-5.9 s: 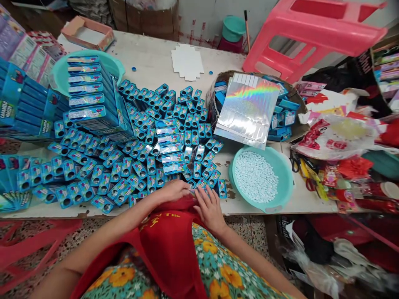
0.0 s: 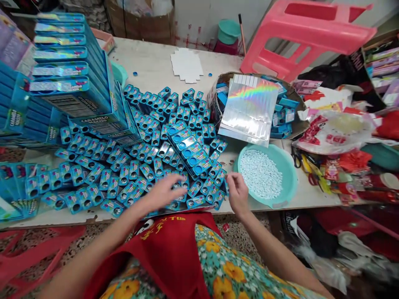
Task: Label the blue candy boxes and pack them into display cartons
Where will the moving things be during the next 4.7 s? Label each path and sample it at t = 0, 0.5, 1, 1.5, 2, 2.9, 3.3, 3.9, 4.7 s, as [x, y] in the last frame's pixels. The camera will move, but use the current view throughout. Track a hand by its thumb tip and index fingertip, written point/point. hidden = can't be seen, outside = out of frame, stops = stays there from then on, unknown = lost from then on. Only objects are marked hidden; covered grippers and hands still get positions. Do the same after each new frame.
holographic sticker sheet: [181, 211] [181, 211] [181, 211] [193, 212] [199, 205] [195, 203] [195, 200] [189, 211] [189, 211]
holographic label strip: hidden hidden hidden hidden hidden hidden [208, 193] [189, 171] [190, 165]
left hand: [186, 187]/[185, 178] [188, 175]/[187, 179] [181, 154]/[175, 146] [201, 194]/[200, 199] [198, 195]/[197, 196] [199, 188]/[197, 190] [200, 185]/[199, 189] [184, 172]/[183, 169] [188, 190]/[188, 189]
right hand: [224, 184]/[221, 181] [216, 171]/[215, 160] [211, 161]/[208, 153] [213, 196]/[209, 187] [220, 189]/[216, 184] [207, 197]/[205, 197] [220, 191]/[220, 193] [195, 167]/[197, 169] [208, 162]/[211, 159]

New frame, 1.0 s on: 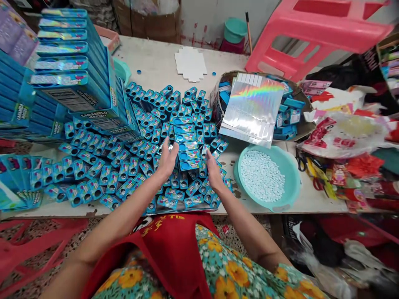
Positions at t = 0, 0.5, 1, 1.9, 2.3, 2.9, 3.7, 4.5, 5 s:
holographic sticker sheet: [181, 211] [189, 211] [196, 204] [192, 202] [192, 199] [185, 210] [185, 210] [196, 203] [193, 201]
holographic label strip: hidden hidden hidden hidden [206, 192] [187, 169] [189, 164] stops
left hand: [178, 151]/[174, 144] [199, 193]/[197, 198] [195, 194]/[194, 195] [197, 186]/[195, 189] [198, 183]/[197, 188] [182, 170]/[181, 167] [185, 188]/[185, 188] [198, 194]/[197, 198] [203, 182]/[198, 188]
right hand: [209, 160]/[207, 151] [211, 196]/[207, 186] [218, 188]/[214, 183] [205, 196]/[203, 196] [216, 190]/[216, 193] [193, 166]/[194, 167] [206, 161]/[210, 157] [209, 206]/[205, 194] [207, 191]/[207, 178]

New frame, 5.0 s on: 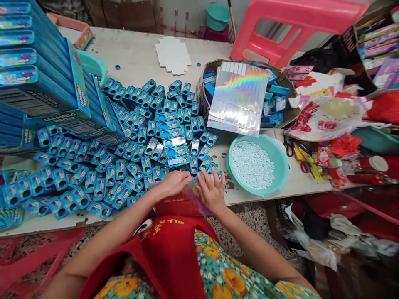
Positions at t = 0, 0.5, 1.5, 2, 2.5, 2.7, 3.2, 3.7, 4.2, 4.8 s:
holographic sticker sheet: [184, 199] [182, 193] [180, 197] [180, 197] [180, 197] [180, 197] [190, 196] [186, 190] [185, 190] [182, 197]
holographic label strip: hidden hidden [200, 176] [173, 147] [174, 151] stops
left hand: [192, 179]/[188, 186] [193, 174]/[190, 178] [198, 179]/[199, 176] [163, 154]/[166, 149] [165, 155]/[165, 150] [161, 161]/[160, 160] [190, 180]/[185, 180] [183, 176]/[179, 180] [182, 176]/[179, 180] [184, 182]/[186, 172]
right hand: [198, 187]/[196, 175] [198, 187]/[196, 181] [202, 174]/[204, 177] [175, 149]/[176, 150] [180, 148]/[182, 144] [188, 148]/[190, 144] [197, 178]/[194, 173] [195, 186]/[193, 178] [194, 187]/[192, 179] [195, 177]/[199, 179]

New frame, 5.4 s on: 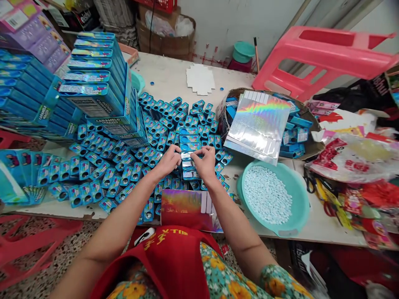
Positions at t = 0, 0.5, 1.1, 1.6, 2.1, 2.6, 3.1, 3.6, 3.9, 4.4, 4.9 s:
holographic sticker sheet: [190, 210] [190, 210] [194, 202] [192, 209] [192, 209] [192, 209] [192, 201] [189, 205] [190, 209] stops
holographic label strip: hidden hidden hidden [197, 186] [185, 146] [190, 146] stops
holographic label strip: hidden hidden hidden hidden hidden hidden hidden [194, 198] [190, 173] [188, 131] [185, 136]
left hand: [180, 156]/[181, 152] [180, 175]/[177, 175] [192, 190]/[189, 195] [195, 190]/[195, 189] [179, 146]/[180, 142] [174, 164]/[178, 160] [187, 189]/[189, 191] [184, 187]/[187, 186] [188, 175]/[189, 178] [174, 136]/[178, 132] [178, 138]/[182, 134]
right hand: [193, 153]/[194, 155] [214, 163]/[215, 162] [201, 207]/[197, 199] [202, 185]/[202, 187] [191, 144]/[193, 144] [196, 142]/[202, 141] [192, 200]/[190, 189] [201, 196]/[203, 198] [194, 169]/[196, 170] [197, 129]/[197, 132] [189, 135]/[192, 139]

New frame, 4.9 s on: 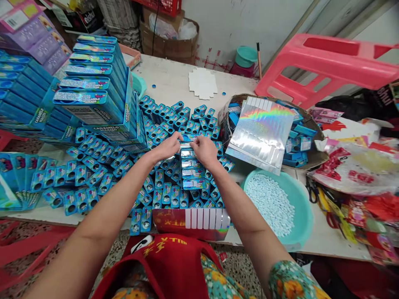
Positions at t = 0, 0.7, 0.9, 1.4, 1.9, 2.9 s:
holographic sticker sheet: [191, 223] [191, 223] [193, 226] [189, 218] [188, 217] [184, 239]
left hand: [180, 146]/[184, 141] [174, 169]/[177, 165] [177, 209]/[178, 207] [180, 202]/[178, 209] [179, 200]/[176, 207] [182, 175]/[185, 177]
right hand: [191, 143]/[194, 147] [203, 142]/[205, 141] [203, 172]/[202, 168] [185, 214]/[181, 200] [184, 213]/[181, 203] [191, 170]/[192, 176]

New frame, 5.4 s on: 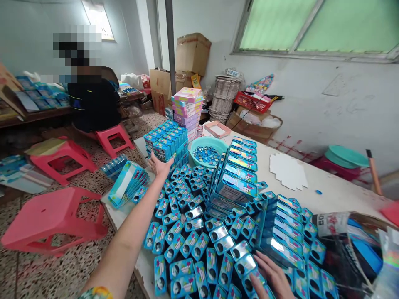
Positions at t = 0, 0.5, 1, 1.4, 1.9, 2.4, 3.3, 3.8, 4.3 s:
blue display carton of candy boxes: [166, 143] [160, 159] [201, 271] [271, 294] [261, 286] stops
left hand: [172, 160]/[151, 152] [156, 175]/[142, 163] [166, 278]/[169, 241] [247, 252]/[247, 231] outside outside outside outside outside

